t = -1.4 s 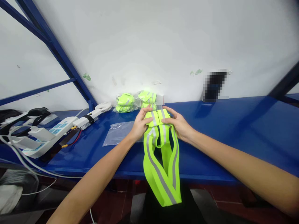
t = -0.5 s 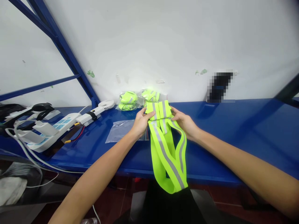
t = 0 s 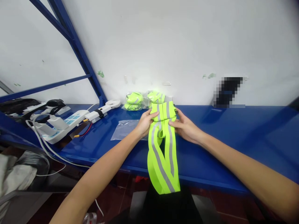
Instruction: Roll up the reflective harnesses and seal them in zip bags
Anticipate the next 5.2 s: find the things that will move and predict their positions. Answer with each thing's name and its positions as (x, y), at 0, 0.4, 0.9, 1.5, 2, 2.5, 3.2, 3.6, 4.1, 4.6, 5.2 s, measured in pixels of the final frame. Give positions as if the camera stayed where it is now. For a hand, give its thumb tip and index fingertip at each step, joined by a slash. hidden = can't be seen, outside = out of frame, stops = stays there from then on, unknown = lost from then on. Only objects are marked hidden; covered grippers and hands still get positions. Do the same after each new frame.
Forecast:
neon yellow reflective harness: (163, 137) (164, 137) (164, 137) (165, 137) (168, 132) (169, 126) (167, 130) (171, 132) (169, 133) (167, 131) (167, 130)
left hand: (161, 113)/(161, 108) (165, 116)/(163, 110) (165, 117)/(163, 108) (167, 119)/(163, 108) (161, 112)/(161, 109) (166, 118)/(165, 119) (168, 123)/(159, 108) (168, 122)/(165, 114) (164, 114)/(167, 114) (162, 111)/(163, 111) (164, 113)/(165, 111)
right hand: (169, 122)/(169, 108) (168, 126)/(169, 111) (169, 124)/(167, 112) (168, 123)/(167, 116) (172, 116)/(171, 112) (175, 113)/(175, 110) (172, 117)/(171, 111) (171, 120)/(174, 109) (172, 123)/(170, 116) (170, 118)/(169, 109) (168, 125)/(171, 111)

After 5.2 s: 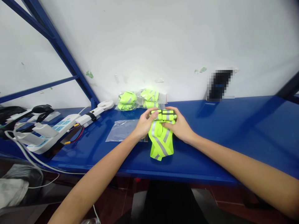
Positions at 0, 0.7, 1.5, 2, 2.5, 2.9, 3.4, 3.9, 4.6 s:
neon yellow reflective harness: (162, 129) (162, 125) (163, 126) (160, 123) (163, 119) stops
left hand: (158, 111)/(159, 109) (159, 116)/(156, 105) (155, 111)/(153, 105) (159, 118)/(152, 100) (159, 114)/(155, 106) (162, 118)/(162, 121) (165, 122)/(167, 121) (168, 125)/(168, 119) (164, 123)/(164, 116)
right hand: (163, 123)/(165, 109) (171, 113)/(165, 104) (164, 119)/(165, 109) (165, 114)/(164, 107) (167, 111)/(170, 106) (170, 108)/(173, 105) (168, 110)/(169, 105) (168, 112)/(170, 104) (167, 119)/(169, 108)

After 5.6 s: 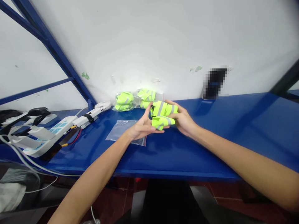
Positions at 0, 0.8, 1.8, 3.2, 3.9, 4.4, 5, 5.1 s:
neon yellow reflective harness: (163, 115) (163, 113) (162, 123) (170, 116) (171, 114) (169, 117) (166, 124) (164, 125)
clear zip bag: (126, 132) (126, 132) (126, 132) (136, 131) (136, 132) (139, 125) (141, 126) (140, 127)
left hand: (157, 129)/(152, 104) (155, 115)/(150, 104) (160, 121)/(157, 118) (152, 142)/(158, 122) (154, 147)/(160, 123) (160, 132)/(157, 105) (167, 140)/(167, 112) (168, 142)/(169, 114)
right hand: (167, 117)/(166, 104) (161, 116)/(162, 110) (161, 115)/(162, 118) (167, 107)/(171, 112) (169, 105)/(172, 110) (166, 107)/(167, 110) (162, 114)/(164, 119) (161, 116)/(162, 120)

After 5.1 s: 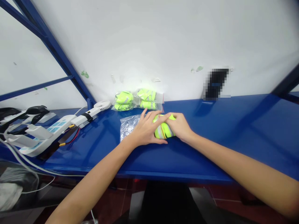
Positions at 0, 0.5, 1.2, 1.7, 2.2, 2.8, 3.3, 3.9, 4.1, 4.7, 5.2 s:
neon yellow reflective harness: (164, 126) (162, 121) (157, 121) (154, 122) (155, 125) (152, 120) (156, 147) (160, 141) (159, 139) (164, 148) (164, 148)
clear zip bag: (140, 128) (148, 122) (151, 122) (155, 122) (157, 125) (154, 120) (157, 145) (159, 140) (158, 138) (163, 147) (162, 148)
left hand: (168, 143)/(169, 114) (164, 129)/(161, 104) (162, 127)/(157, 114) (163, 130)/(160, 115) (164, 131)/(163, 122) (154, 123)/(153, 105) (158, 128)/(157, 130) (153, 118)/(153, 120) (153, 122)/(151, 122) (154, 122)/(153, 125) (156, 122)/(154, 127)
right hand: (161, 116)/(162, 120) (162, 112)/(164, 116) (167, 120)/(160, 117) (160, 125)/(166, 121) (164, 132)/(160, 127) (163, 119)/(165, 121) (165, 115)/(167, 122) (167, 124)/(160, 117) (170, 124)/(160, 119) (161, 124)/(161, 127) (163, 124)/(162, 126)

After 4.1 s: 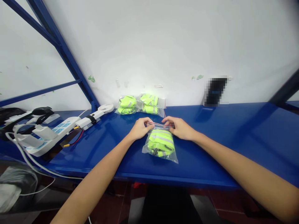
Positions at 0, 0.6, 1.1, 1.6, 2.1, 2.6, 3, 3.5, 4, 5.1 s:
neon yellow reflective harness: (161, 142) (166, 152) stops
clear zip bag: (161, 141) (165, 150) (165, 151) stops
left hand: (155, 126)/(153, 126) (157, 126)/(155, 129) (158, 126)/(157, 131) (159, 126)/(158, 129) (160, 127)/(160, 129) (161, 128)/(161, 128) (158, 127)/(158, 129) (160, 128)/(159, 130) (162, 129)/(160, 131) (161, 130)/(160, 132)
right hand: (172, 129)/(163, 123) (164, 128)/(163, 131) (165, 128)/(164, 130) (164, 127)/(162, 129) (163, 128)/(162, 130) (163, 128)/(161, 128) (163, 127)/(162, 130) (162, 128)/(162, 130) (162, 128)/(161, 131) (162, 129)/(159, 134)

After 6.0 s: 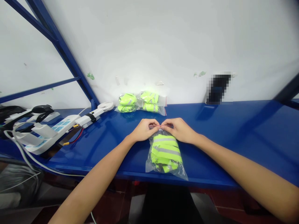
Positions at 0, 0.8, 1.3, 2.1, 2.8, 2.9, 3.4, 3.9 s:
neon yellow reflective harness: (166, 152) (165, 152) (162, 152) (161, 149) (161, 153) (158, 140) (153, 121) (151, 122)
clear zip bag: (165, 152) (164, 152) (162, 151) (161, 147) (160, 150) (158, 137) (154, 123) (152, 123)
left hand: (161, 128)/(160, 129) (162, 128)/(161, 130) (158, 127)/(155, 129) (156, 124)/(145, 128) (148, 116)/(145, 124) (141, 110)/(140, 118) (159, 123)/(157, 126) (164, 129)/(158, 129)
right hand: (163, 127)/(160, 129) (162, 128)/(161, 129) (168, 127)/(171, 130) (168, 124)/(171, 127) (165, 124)/(166, 127) (167, 117)/(169, 120) (164, 121)/(162, 126) (164, 123)/(165, 130)

